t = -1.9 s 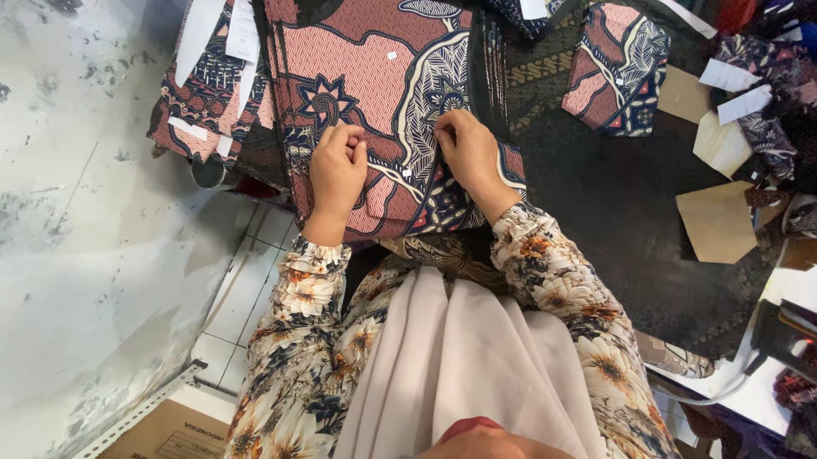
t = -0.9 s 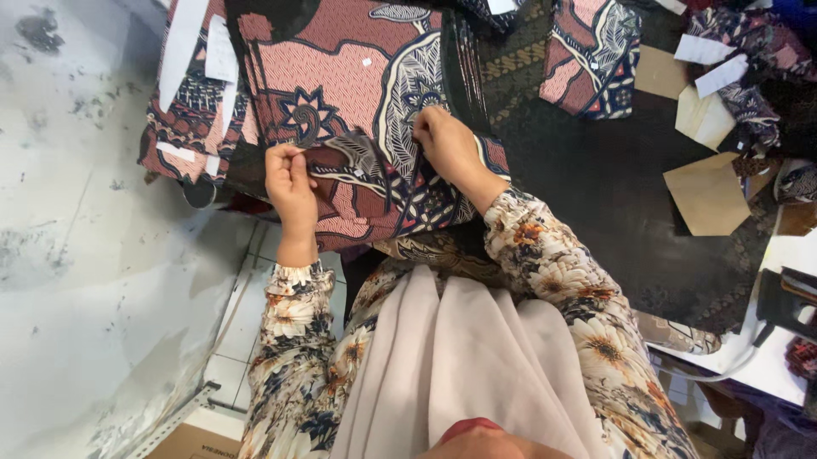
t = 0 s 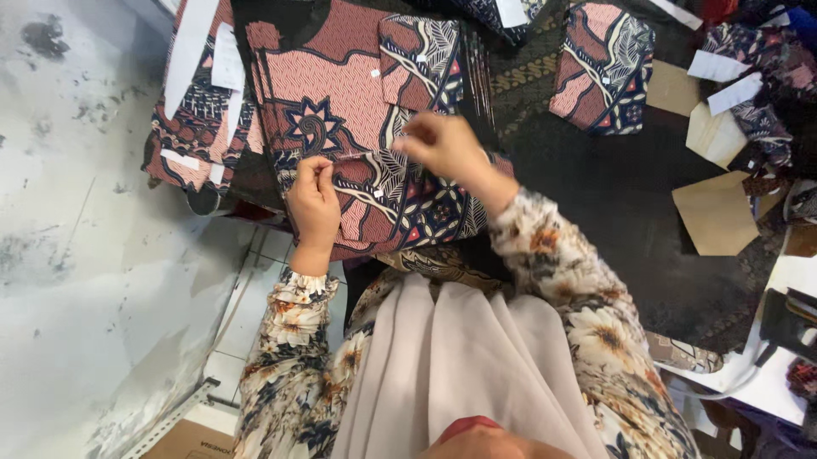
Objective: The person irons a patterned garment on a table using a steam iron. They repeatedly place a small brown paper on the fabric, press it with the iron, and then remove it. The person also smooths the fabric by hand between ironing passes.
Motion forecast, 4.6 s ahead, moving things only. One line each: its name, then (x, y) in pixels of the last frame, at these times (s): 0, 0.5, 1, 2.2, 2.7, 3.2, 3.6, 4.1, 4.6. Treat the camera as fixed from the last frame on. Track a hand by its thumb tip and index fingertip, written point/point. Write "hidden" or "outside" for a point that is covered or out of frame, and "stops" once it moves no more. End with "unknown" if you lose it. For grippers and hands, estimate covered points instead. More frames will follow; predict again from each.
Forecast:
batik fabric pocket piece: (371, 199) (390, 203) (391, 200) (394, 200) (399, 204) (398, 202) (396, 213) (389, 223) (395, 203)
left hand: (327, 164)/(325, 163) (349, 169)/(338, 153) (352, 169)/(334, 148) (353, 178)/(362, 168) (365, 187)/(364, 170) (364, 186)/(362, 168) (362, 193)/(346, 182) (366, 229)/(360, 224) (372, 209)/(361, 192)
right hand: (403, 135)/(411, 123) (416, 153)/(416, 145) (421, 152)/(418, 146) (418, 151)/(415, 147) (433, 199)/(415, 158) (431, 213)/(413, 159) (366, 179)/(345, 163) (361, 192)/(346, 164) (395, 162)/(389, 134)

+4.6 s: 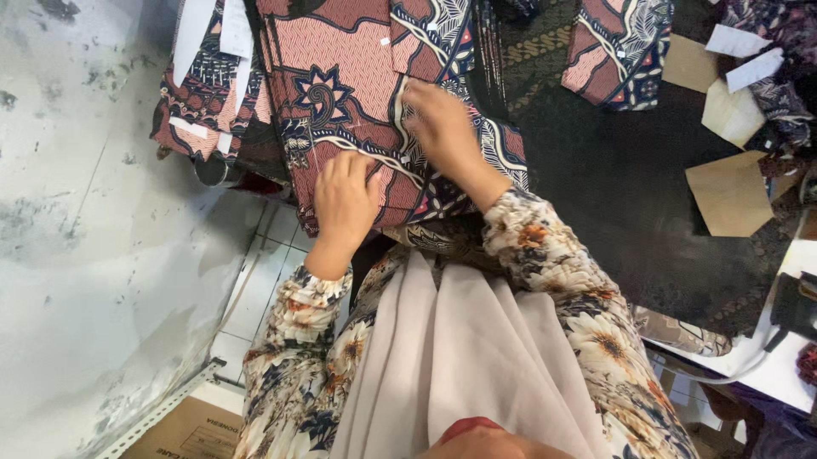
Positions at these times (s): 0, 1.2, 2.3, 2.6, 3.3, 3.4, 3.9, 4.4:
left hand: (381, 177)/(371, 159) (436, 168)/(434, 125) (426, 160)/(428, 116) (428, 162)/(426, 115) (383, 176)/(367, 129) (378, 179)/(355, 133) (374, 201)/(317, 140) (311, 192)/(286, 171)
right hand: (406, 128)/(400, 99) (442, 209)/(444, 171) (452, 203)/(446, 185) (452, 204)/(445, 186) (421, 185)/(423, 137) (422, 185)/(423, 136) (420, 183)/(422, 135) (436, 179)/(439, 148)

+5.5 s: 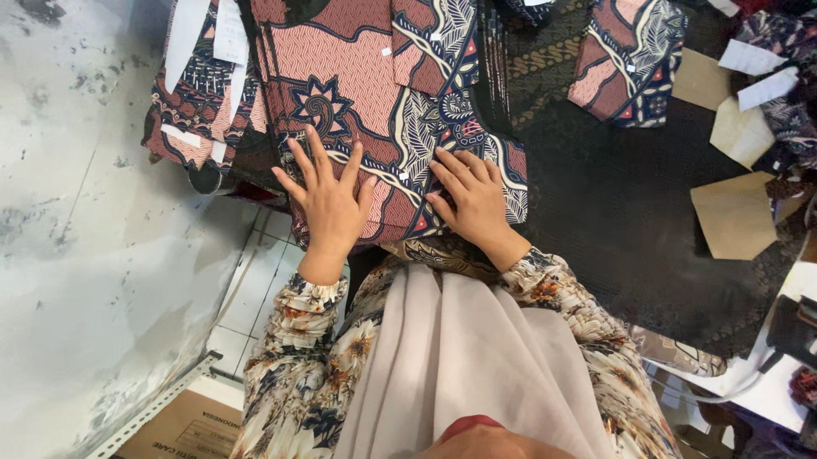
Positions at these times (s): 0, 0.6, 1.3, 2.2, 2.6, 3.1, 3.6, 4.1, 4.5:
batik fabric pocket piece: (401, 185) (401, 185) (401, 185) (401, 185) (421, 158) (439, 34) (453, 46) (465, 51) (479, 47)
left hand: (373, 179)/(360, 146) (366, 167)/(347, 145) (362, 159)/(354, 160) (367, 152)/(349, 145) (383, 111)/(377, 106) outside outside (403, 2)/outside (407, 1)/outside
right hand: (428, 196)/(433, 162) (431, 195)/(433, 160) (383, 187)/(374, 151) (494, 196)/(502, 167) (584, 219)/(601, 199) (583, 223)/(602, 202) unknown

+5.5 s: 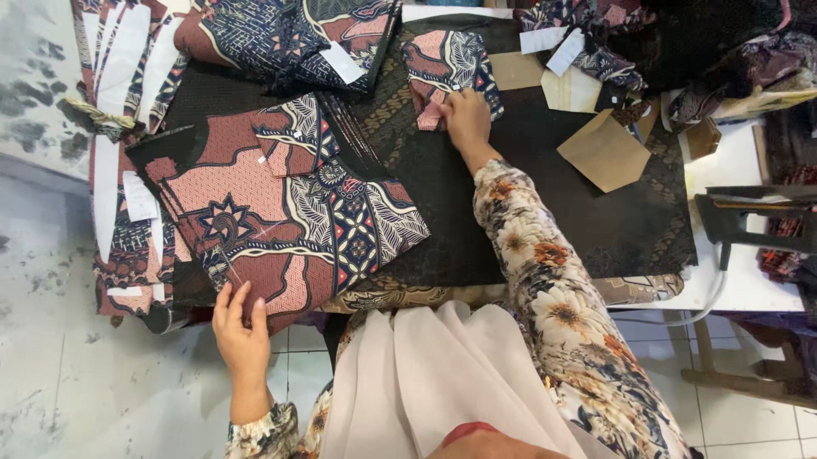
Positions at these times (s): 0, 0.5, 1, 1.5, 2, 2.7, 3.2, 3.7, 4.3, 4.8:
batik fabric pocket piece: (451, 77) (475, 188) (470, 200) (476, 208) (463, 212) stops
brown paper pocket template: (604, 152) (604, 152) (589, 163) (561, 224) (530, 188) (471, 225) stops
left hand: (264, 299)/(249, 282) (419, 254)/(412, 221) (486, 246)/(487, 203) (468, 254)/(463, 212) (447, 228)/(441, 193) (460, 248)/(470, 210) (457, 241)/(463, 206) (457, 237)/(456, 202) (451, 236)/(447, 203) (452, 235)/(447, 201)
right hand: (443, 102)/(451, 103) (528, 199)/(520, 195) (553, 207)/(575, 185) (547, 269)/(563, 231) (539, 232)/(538, 229) (484, 261)/(491, 236) (481, 252)/(493, 223) (475, 246)/(488, 218) stops

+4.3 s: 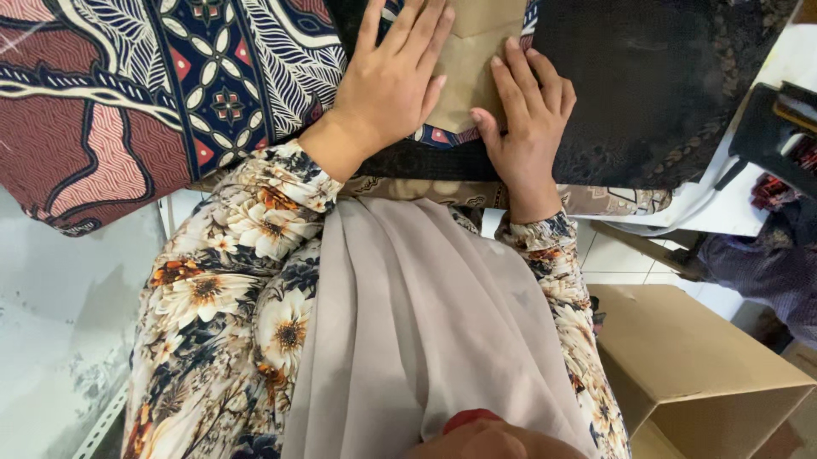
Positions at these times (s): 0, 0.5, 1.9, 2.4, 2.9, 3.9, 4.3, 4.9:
brown paper pocket template: (470, 57) (468, 54) (467, 67) (463, 72) (462, 61) (466, 57) (496, 51) (504, 52)
left hand: (438, 79)/(441, 14) (440, 78)/(442, 11) (450, 91)/(454, 22) unknown
right hand: (469, 105)/(498, 61) (472, 102)/(498, 62) (484, 115)/(499, 80) (488, 115)/(502, 81) (487, 105)/(500, 70) (494, 98)/(507, 60) (506, 103)/(524, 62) (509, 103)/(528, 63)

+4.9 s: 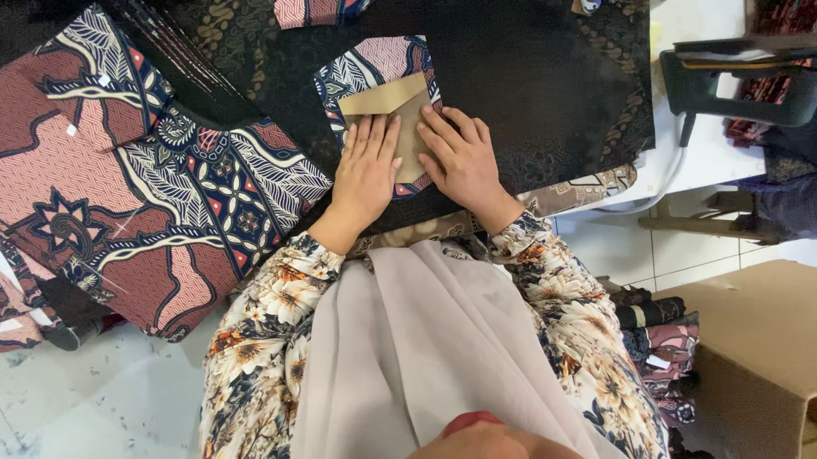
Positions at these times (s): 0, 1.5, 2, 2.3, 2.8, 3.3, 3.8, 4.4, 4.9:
batik fabric pocket piece: (380, 112) (380, 112) (380, 112) (380, 112) (380, 112) (380, 112) (380, 112) (385, 123) (389, 139)
brown paper pocket template: (393, 128) (392, 148) (391, 143) (395, 142) (390, 121) (387, 117) (385, 117) (392, 121) (399, 139)
left hand: (399, 160)/(393, 117) outside outside (462, 416)/(429, 414) (407, 153)/(402, 111) (406, 153)/(404, 104) (405, 153)/(403, 104) (404, 154)/(402, 105) (400, 164)/(410, 92)
right hand: (423, 157)/(421, 127) (424, 169)/(420, 139) (426, 168)/(421, 140) (426, 165)/(423, 135) (424, 167)/(422, 136) (426, 178)/(423, 149) (425, 178)/(421, 150) (396, 56)/(403, 46) (440, 109)/(430, 91)

